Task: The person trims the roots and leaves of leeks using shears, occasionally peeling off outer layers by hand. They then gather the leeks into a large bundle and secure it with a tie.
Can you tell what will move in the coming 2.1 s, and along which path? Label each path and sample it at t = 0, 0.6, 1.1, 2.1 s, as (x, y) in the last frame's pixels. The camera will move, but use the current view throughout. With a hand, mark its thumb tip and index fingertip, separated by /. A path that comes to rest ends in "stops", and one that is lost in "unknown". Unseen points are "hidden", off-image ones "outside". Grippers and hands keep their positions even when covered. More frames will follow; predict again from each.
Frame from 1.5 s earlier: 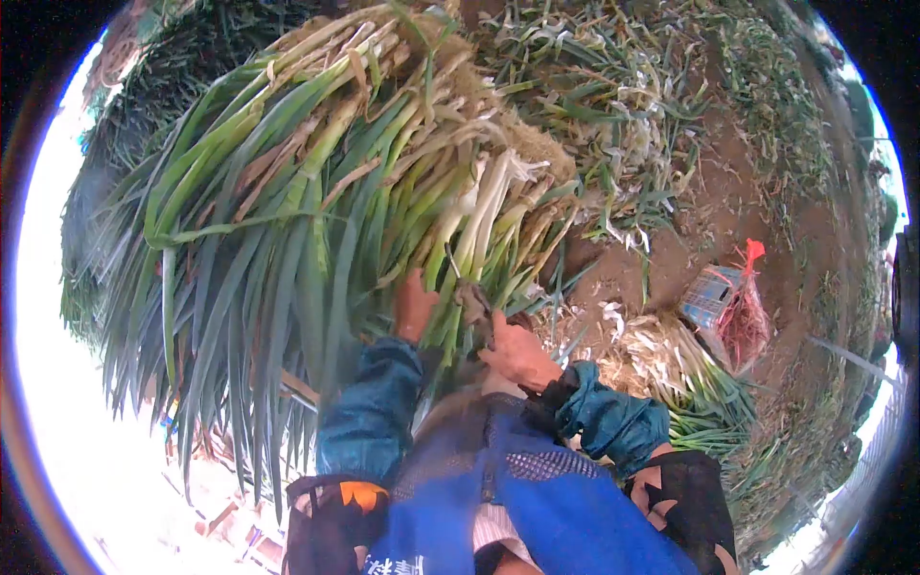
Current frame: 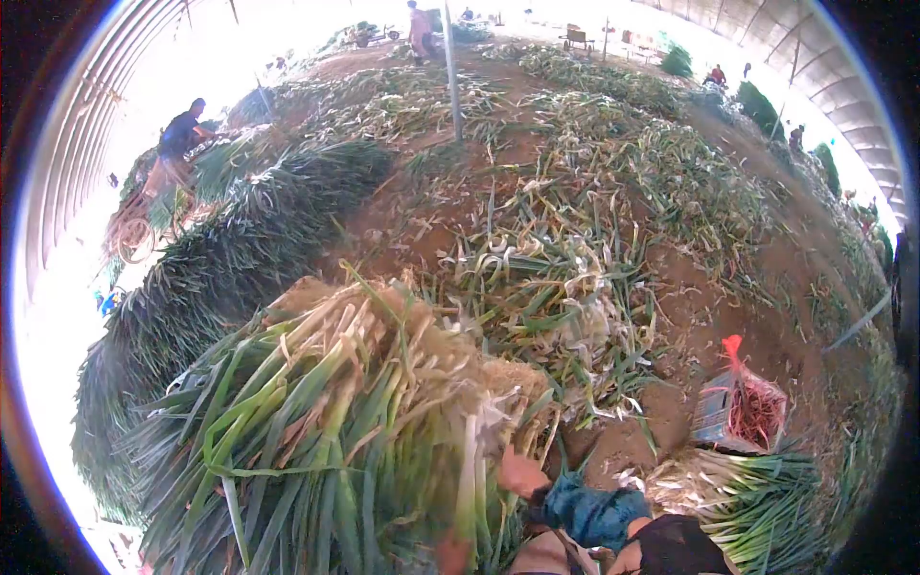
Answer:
metal shears: hidden (506, 457) (492, 484) (454, 505)
bunch of peeled leeks: (471, 503) (476, 484) stops
bunch of unpeeled leeks: (325, 443) (325, 443) (342, 433) (365, 449)
left hand: (470, 534)/(461, 523) (447, 489)/(444, 480) (376, 457)/(370, 446) (391, 472)/(388, 464)
right hand: (498, 477)/(508, 461) (514, 489)/(521, 470) (504, 520)/(513, 498) (472, 535)/(475, 503)

